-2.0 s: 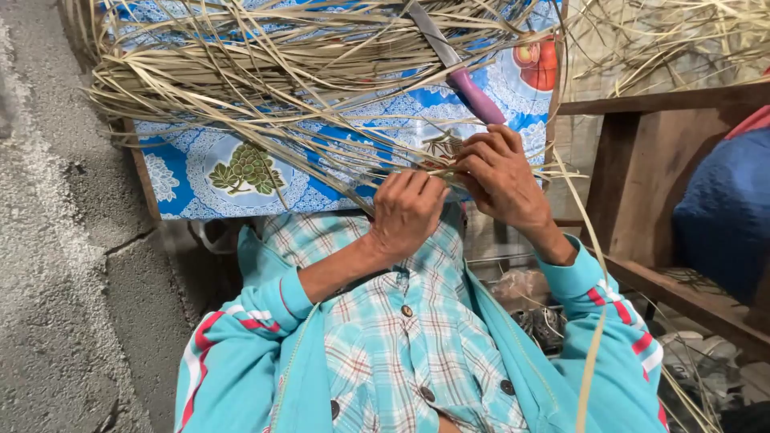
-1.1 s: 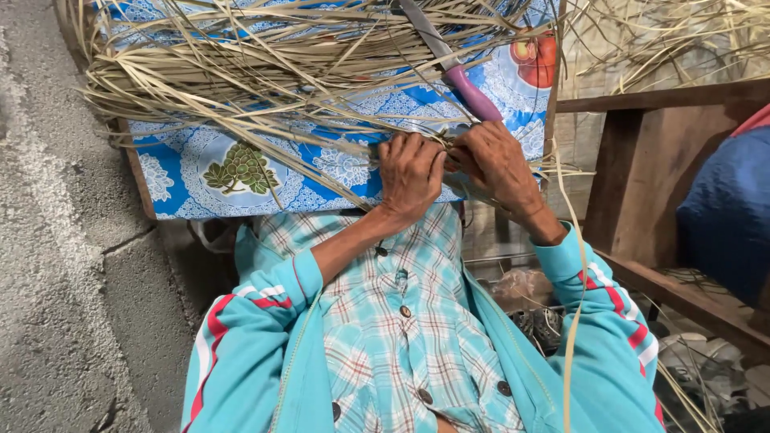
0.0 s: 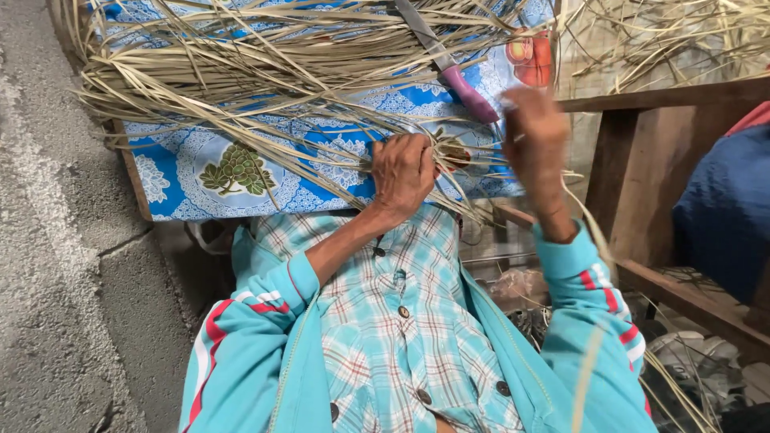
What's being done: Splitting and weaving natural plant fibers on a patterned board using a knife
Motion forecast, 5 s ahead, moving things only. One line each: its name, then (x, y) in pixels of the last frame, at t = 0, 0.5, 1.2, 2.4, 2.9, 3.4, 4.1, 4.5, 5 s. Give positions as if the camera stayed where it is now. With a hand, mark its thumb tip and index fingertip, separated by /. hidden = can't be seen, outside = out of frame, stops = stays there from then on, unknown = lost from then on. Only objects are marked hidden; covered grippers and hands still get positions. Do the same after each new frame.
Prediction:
partly woven bunch of fiber strips: (433, 150) (430, 153) (403, 165) (397, 167) (398, 171) (401, 172) (404, 170) (407, 169) (406, 176)
left hand: (426, 153)/(425, 153) (422, 158)/(422, 152) (394, 154)/(396, 156) (399, 158)/(395, 163) (390, 160)/(393, 157) (394, 156)/(393, 159) (407, 165)/(399, 164) (399, 156)/(396, 166) (403, 160)/(395, 166)
right hand: (506, 104)/(501, 106) (421, 149)/(426, 139) (400, 172)/(400, 170) (396, 160)/(400, 168) (396, 162)/(399, 155) (409, 165)/(419, 160) (404, 173)/(412, 175) (418, 164)/(416, 160) (404, 184)/(407, 178)

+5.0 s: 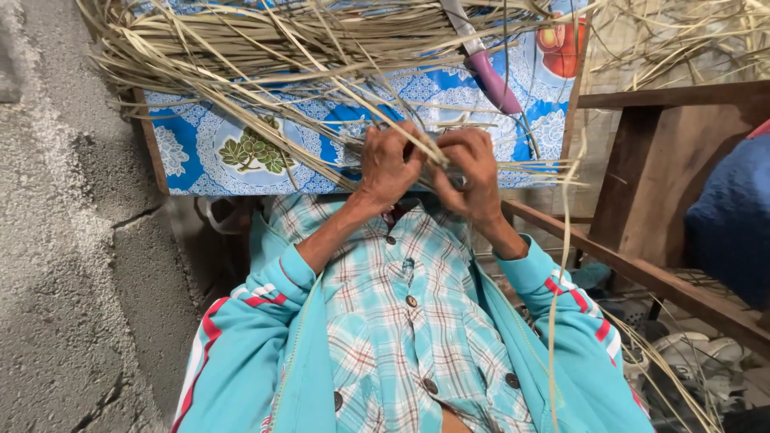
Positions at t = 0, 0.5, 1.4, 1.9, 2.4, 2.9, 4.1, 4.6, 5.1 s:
partly woven bunch of fiber strips: (431, 159) (420, 160) (419, 160) (416, 161) (428, 172) (432, 171) (421, 179) stops
long pale fiber strip: (553, 310) (553, 310) (553, 310) (553, 310) (553, 310) (632, 375) (607, 168) (654, 156) (608, 109)
left hand: (428, 143)/(420, 148) (414, 136)/(411, 143) (413, 132)/(413, 136) outside (427, 153)/(433, 149) (443, 160)/(436, 150) (460, 115)/(459, 118) (454, 103)/(453, 105) (452, 109)/(452, 114)
right hand: (429, 166)/(432, 161) (634, 99)/(725, 79) (427, 171)/(424, 146) (434, 165)/(424, 142) (445, 162)/(449, 154) (566, 377)/(578, 284) (571, 125)/(567, 132) (627, 120)/(622, 107) (732, 107)/(719, 113)

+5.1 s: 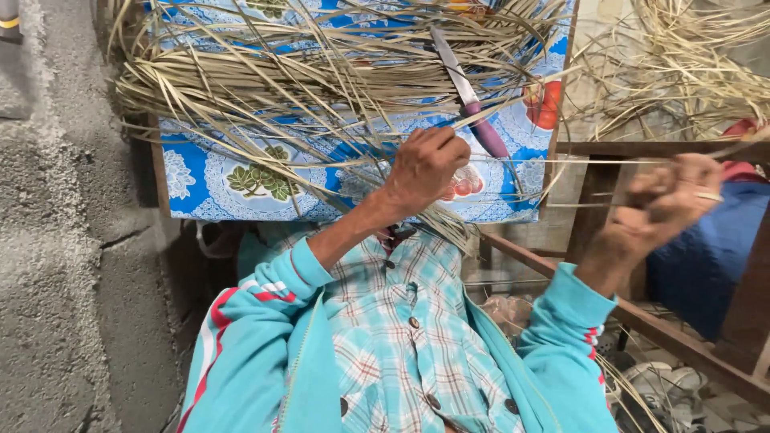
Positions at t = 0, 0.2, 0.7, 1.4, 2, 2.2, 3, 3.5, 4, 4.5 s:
long pale fiber strip: (590, 161) (638, 169) (539, 171) (502, 161) (574, 156) (552, 158) (518, 159) (510, 162) (503, 166) (227, 55)
left hand: (459, 154)/(460, 159) (453, 144)/(452, 148) (531, 185)/(538, 186) (508, 197)/(509, 194) (506, 215)/(500, 218) (486, 223)/(483, 228) (432, 217)/(429, 226) (438, 230)/(437, 232) (434, 225)/(442, 228) (142, 101)/(174, 112)
right hand: (691, 167)/(681, 172) outside/(742, 205) (545, 154)/(547, 163) (502, 166)/(499, 185) (647, 85)/(631, 93) (647, 76)/(636, 86) (645, 66)/(645, 80) (640, 61)/(639, 64) (619, 68)/(622, 73) outside/(767, 39)

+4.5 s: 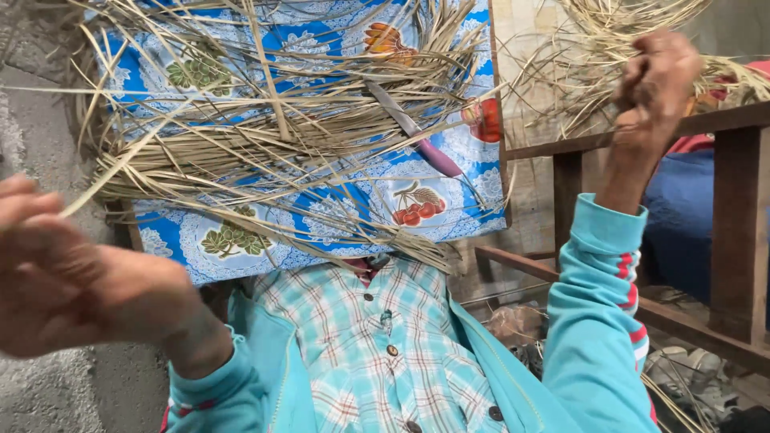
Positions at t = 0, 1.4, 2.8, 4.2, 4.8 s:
long pale fiber strip: (126, 159) (300, 240) (297, 246) stops
left hand: (16, 225)/(69, 219) (392, 240)/(391, 245) (389, 227)/(388, 230) (389, 220)/(393, 223) (396, 224)/(394, 227)
right hand: (649, 39)/(639, 38) (396, 248)/(384, 238) (415, 210)/(405, 201) (400, 241)/(402, 240) (400, 230)/(403, 234)

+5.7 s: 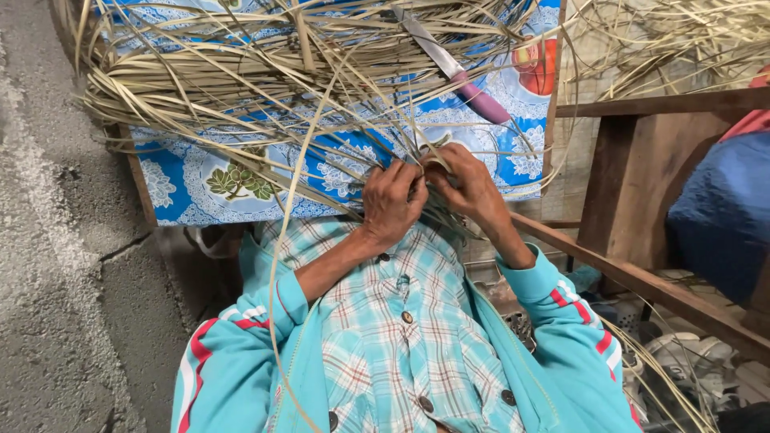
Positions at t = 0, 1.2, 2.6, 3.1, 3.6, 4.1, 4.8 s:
partly woven bunch of fiber strips: (423, 176) (430, 186) (428, 187) (448, 169) (445, 166) (425, 171) (428, 164)
long pale fiber strip: (292, 190) (313, 190) (305, 191) (269, 205) (269, 205) (269, 205) (233, 194)
left hand: (421, 177)/(421, 178) (424, 176)/(423, 177) (434, 170)/(430, 169) (436, 144)/(438, 149) (484, 185)/(461, 172) (411, 119)/(426, 124) (296, 44)/(289, 52)
right hand: (425, 177)/(423, 168) (480, 163)/(475, 158) (539, 168)/(534, 161) (433, 190)/(436, 198) (467, 192)/(469, 182) (456, 181)/(450, 185) (449, 170)/(449, 175)

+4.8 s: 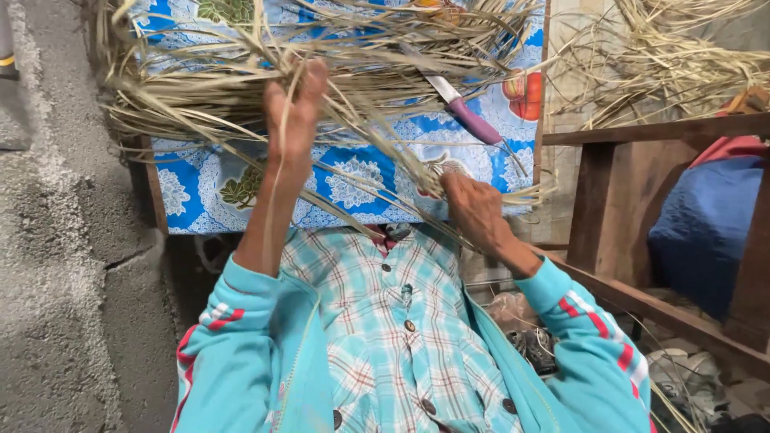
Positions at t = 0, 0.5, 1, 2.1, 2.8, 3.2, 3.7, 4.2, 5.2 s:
knife with purple handle: (454, 102) (454, 102) (454, 102) (454, 102) (454, 102) (454, 102) (454, 102) (455, 89) (519, 70)
partly woven bunch of fiber strips: (428, 180) (415, 175) (459, 177) stops
long pale fiber strip: (274, 186) (312, 206) (264, 212) (300, 234) (409, 240) stops
left hand: (321, 67)/(310, 75) (373, 199)/(327, 154) (399, 361)/(450, 323) (233, 222)/(241, 223) (359, 236)/(362, 221) (460, 139)/(472, 120) (452, 98)/(448, 93) (454, 99)/(458, 102) (459, 114)/(462, 120)
right hand: (448, 185)/(448, 190) (429, 190)/(432, 174) (422, 245)/(432, 196) (524, 242)/(524, 249) (447, 102)/(443, 110) (453, 113)/(454, 128) (455, 123)/(454, 134) (464, 113)/(474, 97) (513, 73)/(508, 93)

